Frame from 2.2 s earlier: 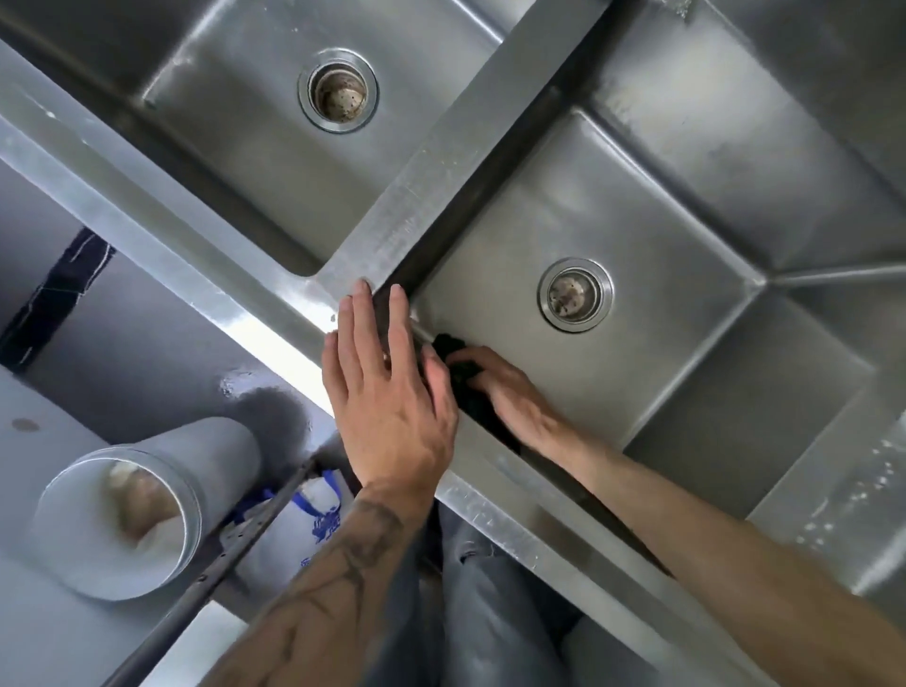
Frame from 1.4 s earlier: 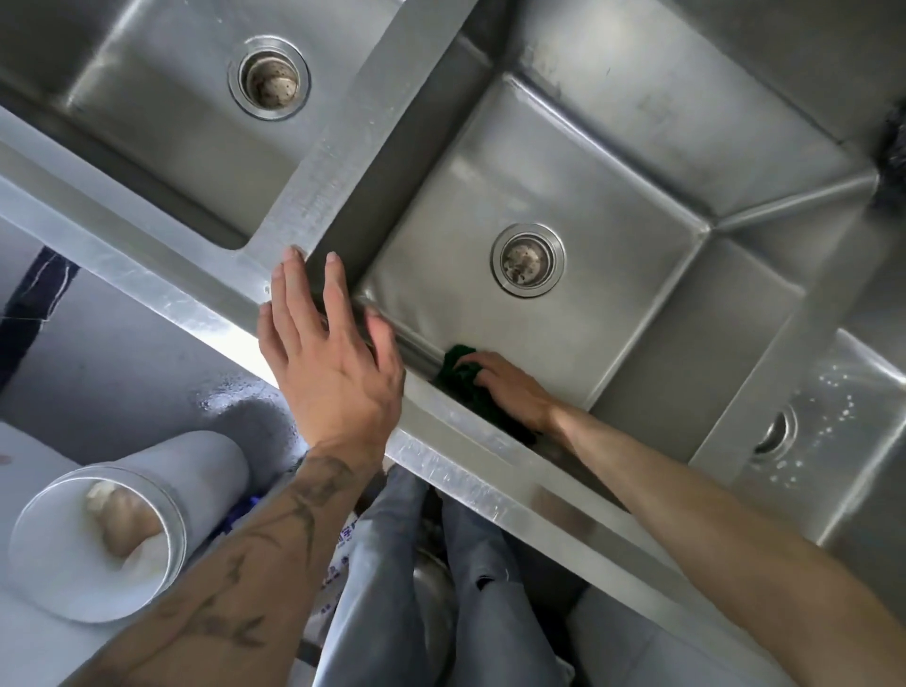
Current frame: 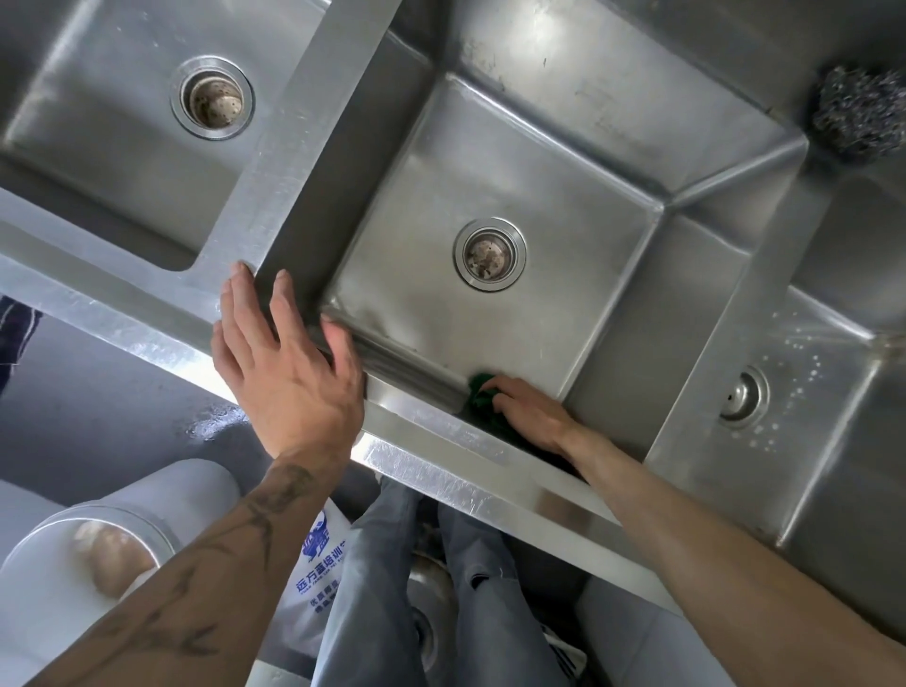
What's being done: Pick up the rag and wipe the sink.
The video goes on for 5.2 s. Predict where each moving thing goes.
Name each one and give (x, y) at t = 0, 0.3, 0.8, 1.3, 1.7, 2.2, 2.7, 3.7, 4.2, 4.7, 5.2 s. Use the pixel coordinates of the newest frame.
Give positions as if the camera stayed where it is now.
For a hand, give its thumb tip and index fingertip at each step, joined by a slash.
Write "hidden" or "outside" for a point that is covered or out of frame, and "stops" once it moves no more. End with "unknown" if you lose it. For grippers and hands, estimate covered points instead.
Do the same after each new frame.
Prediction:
dark green cleaning rag: (495, 411) (503, 415) (486, 405) (501, 412) (515, 419) (549, 368) (576, 397) (639, 392) (654, 357) (635, 345) (643, 318)
left hand: (313, 315)/(269, 279) (316, 313)/(272, 282) (317, 315)/(274, 285) (316, 318)/(276, 289) (350, 327)/(315, 294) (546, 302)/(558, 332) (581, 371)/(563, 374) (642, 360)/(644, 381) (660, 324)/(656, 349) (644, 315)/(639, 337) (655, 281)/(645, 302)
right hand: (496, 402)/(472, 397) (497, 419)/(472, 401) (476, 405)/(464, 391) (498, 404)/(488, 392) (508, 415)/(485, 397) (561, 337)/(567, 313) (710, 416)/(741, 386) (705, 402)/(736, 368) stops

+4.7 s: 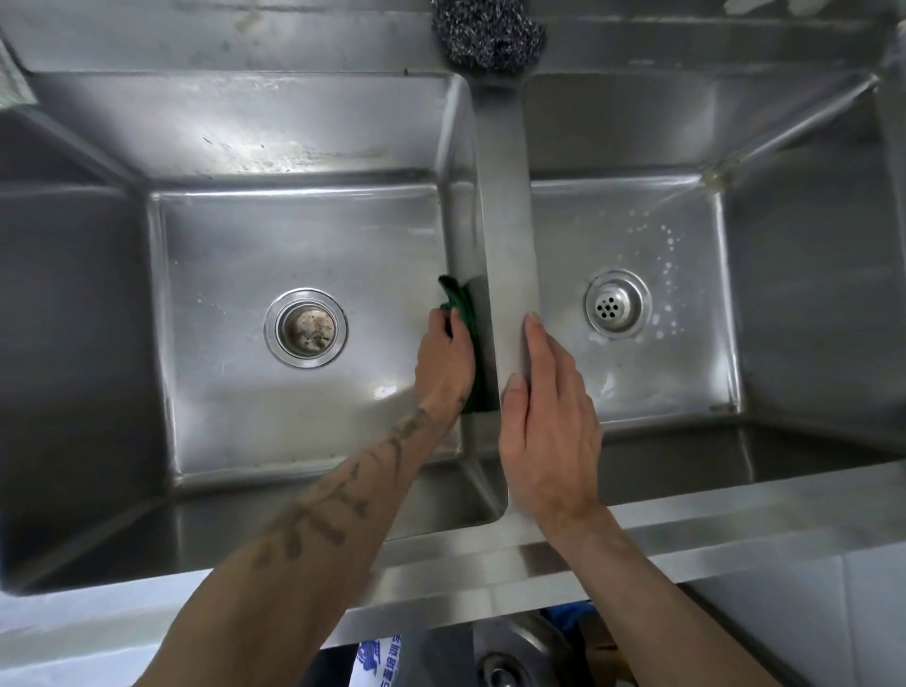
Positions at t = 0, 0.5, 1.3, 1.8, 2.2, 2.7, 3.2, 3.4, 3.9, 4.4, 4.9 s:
dark green cleaning rag: (469, 337) (465, 304) (463, 224) (451, 196) (453, 188) (460, 223) (470, 299) (477, 315) (471, 402) (498, 394) (659, 310)
left hand: (456, 307)/(470, 325) (449, 267)/(460, 287) (446, 177)/(464, 199) (437, 152)/(452, 175) (438, 152)/(456, 166) (442, 187)/(452, 195) (452, 267)/(467, 280) (465, 289)/(483, 312) (463, 374)/(476, 393) (498, 321)/(524, 344) (652, 270)/(661, 270)
right hand: (521, 376)/(538, 321) (521, 374)/(537, 322) (526, 371)/(537, 320) (523, 370)/(536, 319) (522, 371)/(535, 319) (521, 373)/(538, 320) (525, 374)/(539, 320) (526, 370)/(538, 318) (522, 374)/(536, 318) (551, 380)/(529, 345) (695, 287)/(673, 286)

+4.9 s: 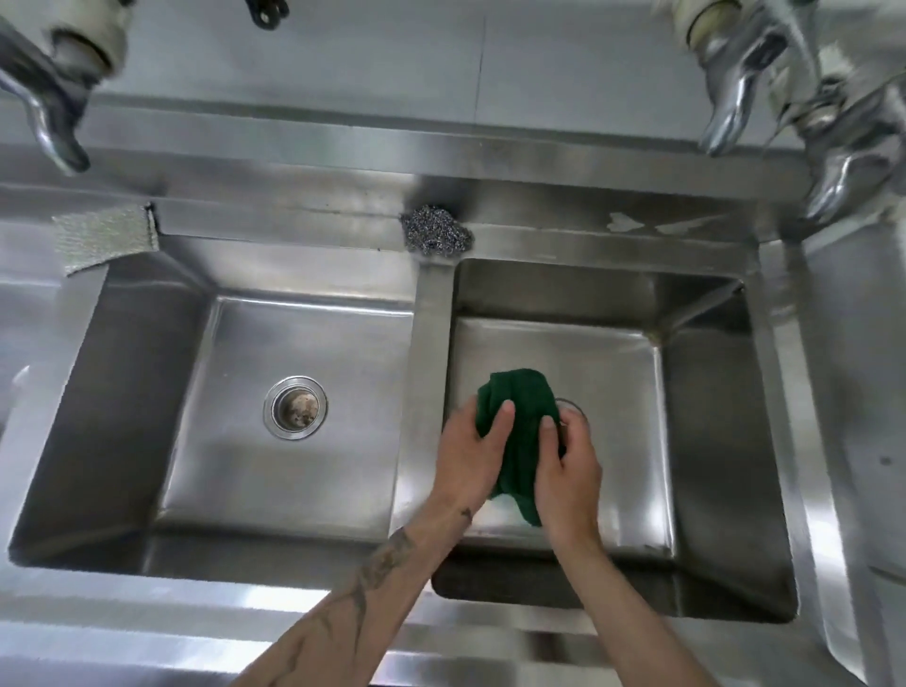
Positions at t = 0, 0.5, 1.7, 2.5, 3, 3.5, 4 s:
dark green cleaning rag: (518, 432) (493, 357) (544, 351) (485, 346) (481, 398) (487, 410) (496, 396)
left hand: (509, 401)/(518, 401) (460, 350)/(460, 329) (453, 380)/(432, 343) stops
right hand: (549, 419)/(537, 415) (516, 345)/(525, 332) (539, 344)/(553, 327) (459, 351)/(465, 329) (464, 405)/(461, 379) (474, 413)/(471, 388) (484, 399)/(485, 374)

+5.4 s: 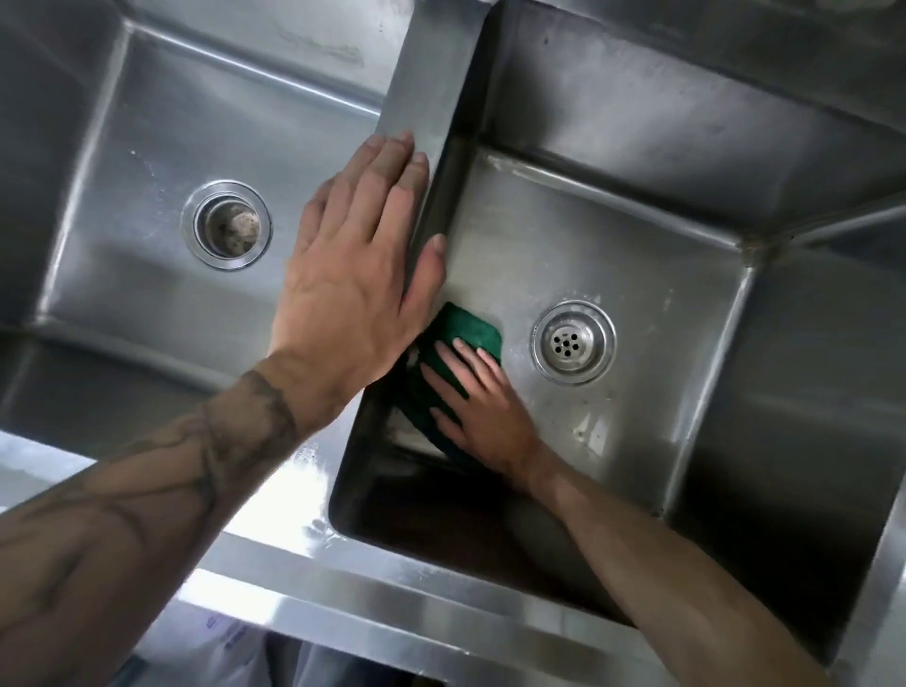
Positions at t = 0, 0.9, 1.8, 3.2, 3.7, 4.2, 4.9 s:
dark green cleaning rag: (449, 380) (443, 375) (515, 410) (649, 382) (666, 333) (677, 308) (634, 244)
left hand: (429, 232)/(404, 156) (395, 357)/(367, 268) (397, 358)/(363, 270) (402, 355)/(370, 264) (397, 360)/(370, 266) (402, 360)/(371, 269) (389, 370)/(364, 274)
right hand: (436, 399)/(430, 359) (421, 408)/(415, 361) (507, 435)/(501, 391) (627, 382)/(656, 351) (644, 321)/(678, 300) (658, 295)/(698, 289) (622, 233)/(653, 218)

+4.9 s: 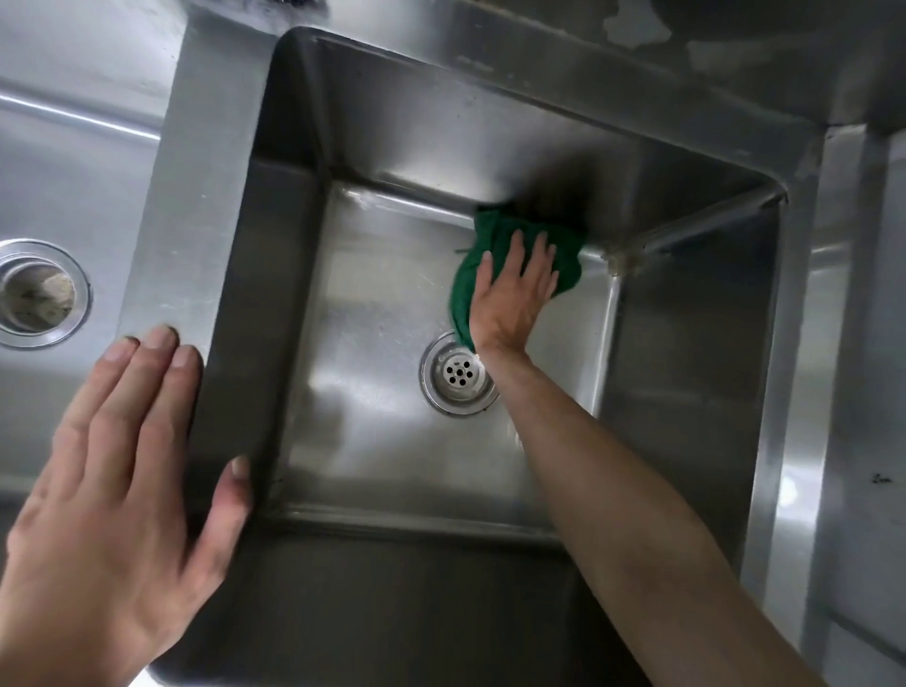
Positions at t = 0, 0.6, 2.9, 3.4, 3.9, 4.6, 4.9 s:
dark green cleaning rag: (510, 266) (473, 271) hidden hidden (276, 341) (259, 404) (234, 483)
right hand: (495, 257)/(523, 239) (459, 261)/(478, 235) unknown

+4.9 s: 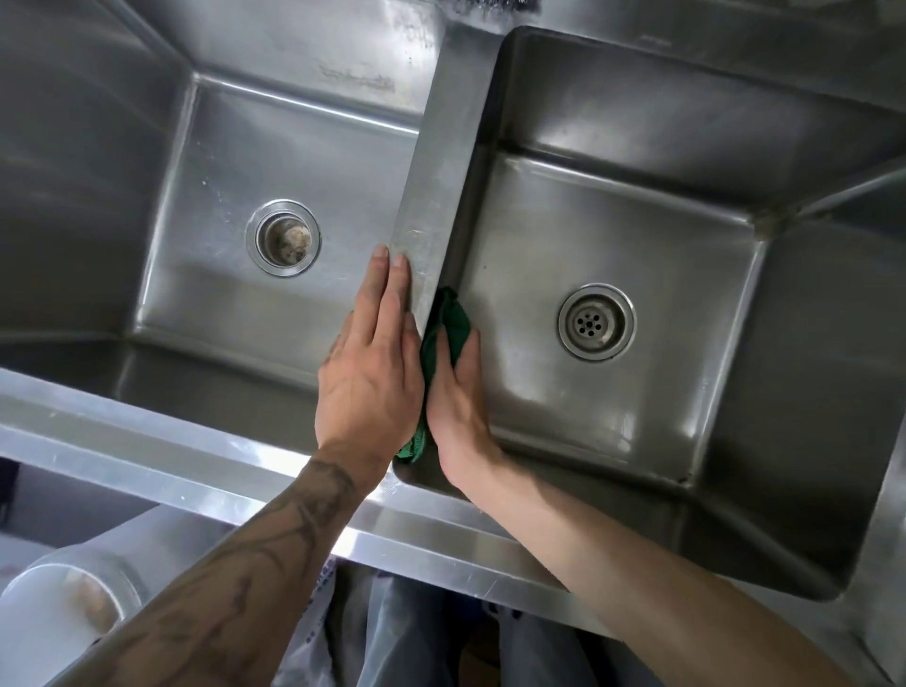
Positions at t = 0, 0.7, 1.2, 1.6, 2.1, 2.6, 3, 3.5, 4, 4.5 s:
dark green cleaning rag: (436, 365) (439, 397) (451, 445) (480, 451) (521, 469) (565, 495) (586, 494) (624, 509) (670, 526) (683, 520)
left hand: (406, 317)/(398, 256) (426, 324)/(395, 254) (422, 322)/(394, 256) (446, 440)/(384, 394) (454, 448)/(383, 410) (459, 448)/(382, 411) (459, 449)/(383, 411) stops
right hand: (436, 323)/(438, 300) (432, 354)/(435, 341) (440, 426)/(440, 413) (464, 443)/(451, 432) (509, 465)/(498, 458) (559, 495)/(545, 485) (576, 492)/(554, 472) (613, 508)/(604, 500) (655, 521)/(643, 517) (656, 507)/(653, 517)

